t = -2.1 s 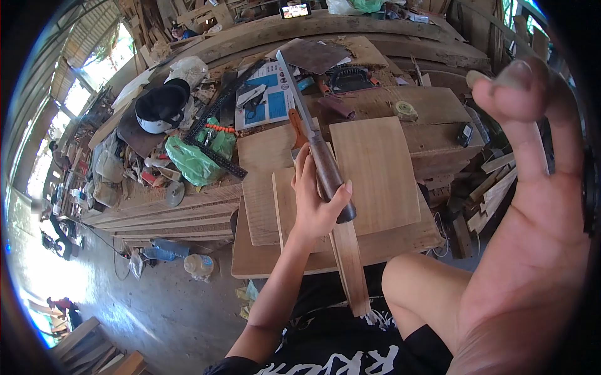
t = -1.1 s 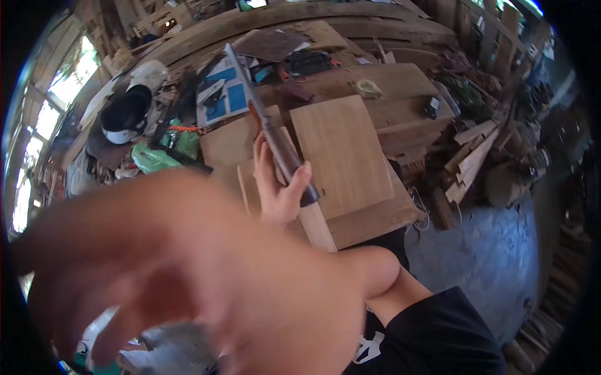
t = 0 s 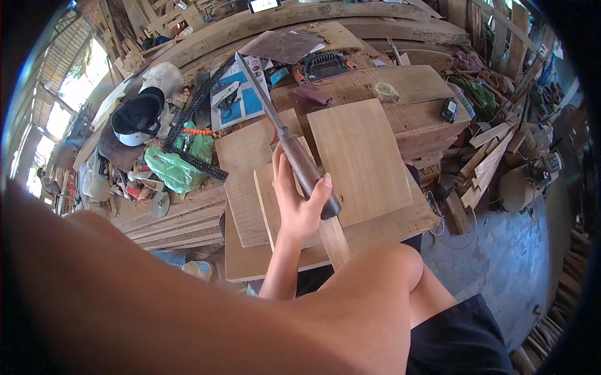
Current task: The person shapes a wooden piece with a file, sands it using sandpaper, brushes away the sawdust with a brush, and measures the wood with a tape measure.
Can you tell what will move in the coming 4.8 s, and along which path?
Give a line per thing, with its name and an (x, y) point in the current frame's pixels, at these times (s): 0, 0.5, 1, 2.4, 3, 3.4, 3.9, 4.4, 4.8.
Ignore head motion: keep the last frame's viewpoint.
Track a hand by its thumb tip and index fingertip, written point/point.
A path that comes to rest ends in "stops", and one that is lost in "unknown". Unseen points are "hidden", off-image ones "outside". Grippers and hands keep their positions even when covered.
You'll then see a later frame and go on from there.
long steel file with dark wooden handle: (284, 134) (285, 134) (298, 128) (403, 240) (387, 207) (392, 216) (402, 238) (384, 224) (381, 224)
long slotted wooden piece: (331, 231) (329, 227) (334, 232) (337, 225) (349, 226) (351, 227) (353, 222) (343, 225) (342, 226)
left hand: (326, 179)/(298, 147) (327, 176)/(296, 142) (343, 177)/(308, 136) (334, 177)/(297, 128) (363, 184)/(316, 129) (360, 185)/(322, 132) (339, 164)/(321, 132) (315, 169)/(298, 142) (316, 167)/(304, 149)
right hand: (99, 372)/(69, 304) (111, 294)/(110, 260) (288, 147)/(307, 143) (409, 246)/(401, 248) (387, 212)/(392, 225) (392, 221)/(394, 232) (406, 242)/(399, 244) (385, 229)/(381, 232) (384, 229)/(378, 231)

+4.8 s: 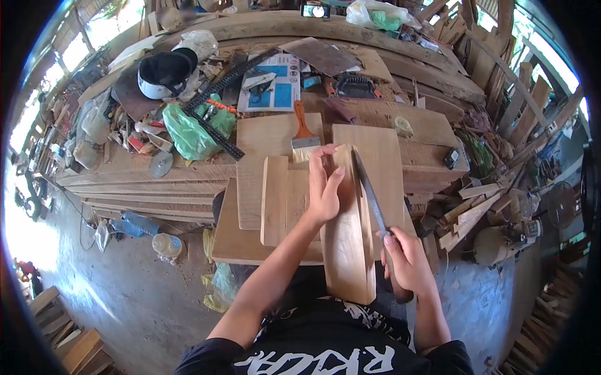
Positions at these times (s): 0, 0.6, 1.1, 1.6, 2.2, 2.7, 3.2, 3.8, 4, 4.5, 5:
long steel file with dark wooden handle: (384, 232) (381, 239) (370, 218) (375, 223) (387, 226) (394, 237) (396, 245) (377, 252) (377, 251) (380, 252) (371, 244)
long slotted wooden piece: (348, 228) (347, 228) (345, 228) (349, 228) (347, 231) (345, 230) (345, 229) (341, 232) (339, 232) (337, 231) (335, 216)
left hand: (340, 170)/(334, 152) (340, 175)/(328, 157) (333, 170)/(323, 157) (346, 162)/(330, 149) (348, 161)/(342, 149) (336, 160)/(335, 148) (324, 150)/(330, 144) (310, 144)/(338, 143) (305, 145)/(337, 145) (341, 165)/(331, 140) (301, 113)/(338, 130)
right hand: (387, 237)/(379, 239) (382, 241)/(373, 246) (372, 221)/(365, 229) (379, 227)/(370, 231) (387, 232)/(377, 230) (400, 245)/(384, 236) (403, 255)/(385, 241) (371, 270)/(368, 243) (367, 268)/(373, 235) (377, 264)/(373, 238) (369, 257)/(362, 230)

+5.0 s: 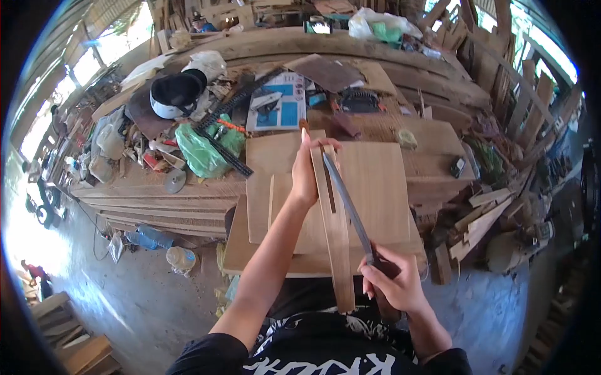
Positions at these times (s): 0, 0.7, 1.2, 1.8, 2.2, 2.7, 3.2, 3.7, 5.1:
long steel file with dark wooden handle: (370, 256) (370, 262) (358, 241) (351, 226) (346, 223) (350, 224) (377, 181) (360, 141) (316, 121)
long slotted wooden piece: (336, 230) (344, 227) (346, 233) (344, 232) (342, 233) (346, 233) stops
left hand: (301, 133)/(338, 148) (305, 143)/(329, 155) (306, 153)/(329, 162) (306, 154)/(330, 164) (307, 154)/(330, 164) (305, 159)/(325, 166) (305, 156)/(329, 166) (305, 155)/(329, 166) (306, 161)/(330, 168)
right hand: (367, 268)/(362, 242) (374, 268)/(364, 268) (360, 249)/(357, 238) (350, 234)/(345, 233) (346, 230)/(344, 236) (353, 232)/(342, 217) (375, 190)/(378, 177) (366, 155)/(363, 131) (313, 126)/(322, 116)

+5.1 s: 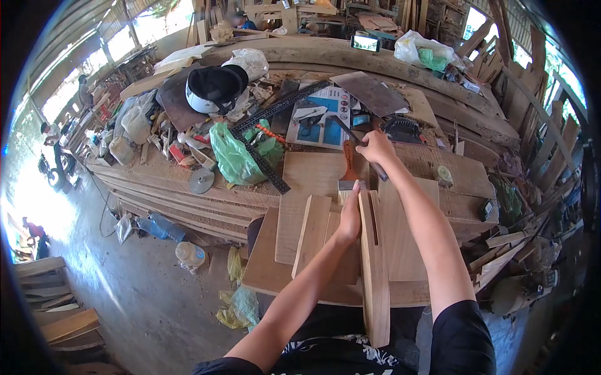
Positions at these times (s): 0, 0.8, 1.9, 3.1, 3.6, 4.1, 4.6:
long slotted wooden piece: (375, 266) (374, 268) (379, 262) (394, 267) stops
small maroon sandpaper sheet: (390, 156) (390, 156) (399, 154) (394, 275) (393, 268) (404, 270) (410, 288)
left hand: (346, 185)/(368, 196) (350, 182)/(373, 198) (348, 171)/(370, 180) (379, 266)/(378, 245) (377, 262)/(361, 265) (383, 269)/(372, 269) (402, 284)/(384, 289)
right hand: (356, 149)/(366, 140) (439, 192)/(442, 185) (401, 160)/(405, 153) (382, 285)/(388, 268) (395, 276)/(399, 258) (407, 267)/(417, 244) (399, 280)/(414, 267)

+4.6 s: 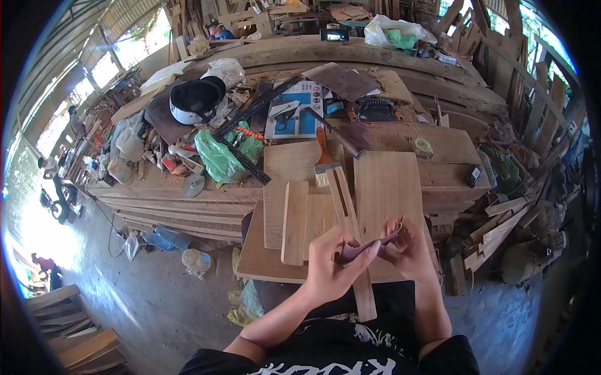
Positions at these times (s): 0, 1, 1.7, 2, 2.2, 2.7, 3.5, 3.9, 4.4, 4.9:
small maroon sandpaper sheet: (370, 247) (385, 234) (396, 234) (389, 235) (390, 232) (374, 260) (367, 245) (364, 252) (364, 232) (345, 197)
left hand: (370, 248)/(353, 254) (387, 262)/(369, 210) (391, 300)/(381, 220) (402, 298)/(377, 218) (395, 298)/(372, 218) (368, 250)/(364, 258) (359, 238)/(355, 251) (354, 233)/(350, 243) (326, 210)/(329, 219) (363, 233)/(318, 184)
right hand: (372, 247)/(386, 232) (372, 238)/(374, 237) (396, 253)/(385, 239) (378, 256)/(375, 248) (388, 247)/(379, 248) (385, 259)/(373, 258) (368, 241)/(365, 236) (363, 246)/(362, 241) (366, 225)/(365, 227) (350, 188)/(359, 189)

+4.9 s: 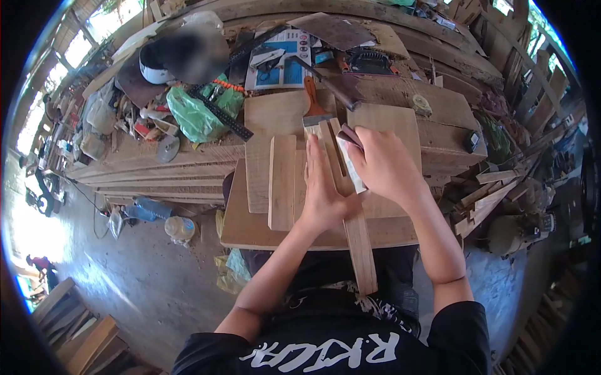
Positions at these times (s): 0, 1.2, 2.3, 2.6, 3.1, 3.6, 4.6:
long slotted wooden piece: (353, 206) (366, 211) (375, 233) (380, 224) (385, 225) (384, 222) (367, 220)
small maroon sandpaper sheet: (351, 156) (377, 116) (379, 134) (378, 133) (377, 133) (373, 127) (379, 133)
left hand: (362, 195)/(310, 138) (392, 207)/(366, 151) (391, 204)/(364, 158) (393, 205)/(365, 157) (393, 206)/(368, 157) (392, 206)/(364, 157) (392, 206)/(361, 156)
right hand: (350, 143)/(359, 146) (380, 122)/(385, 120) (382, 145)/(388, 142) (382, 142)/(389, 142) (383, 146)/(387, 144) (377, 140)/(382, 136) (380, 138)/(386, 137)

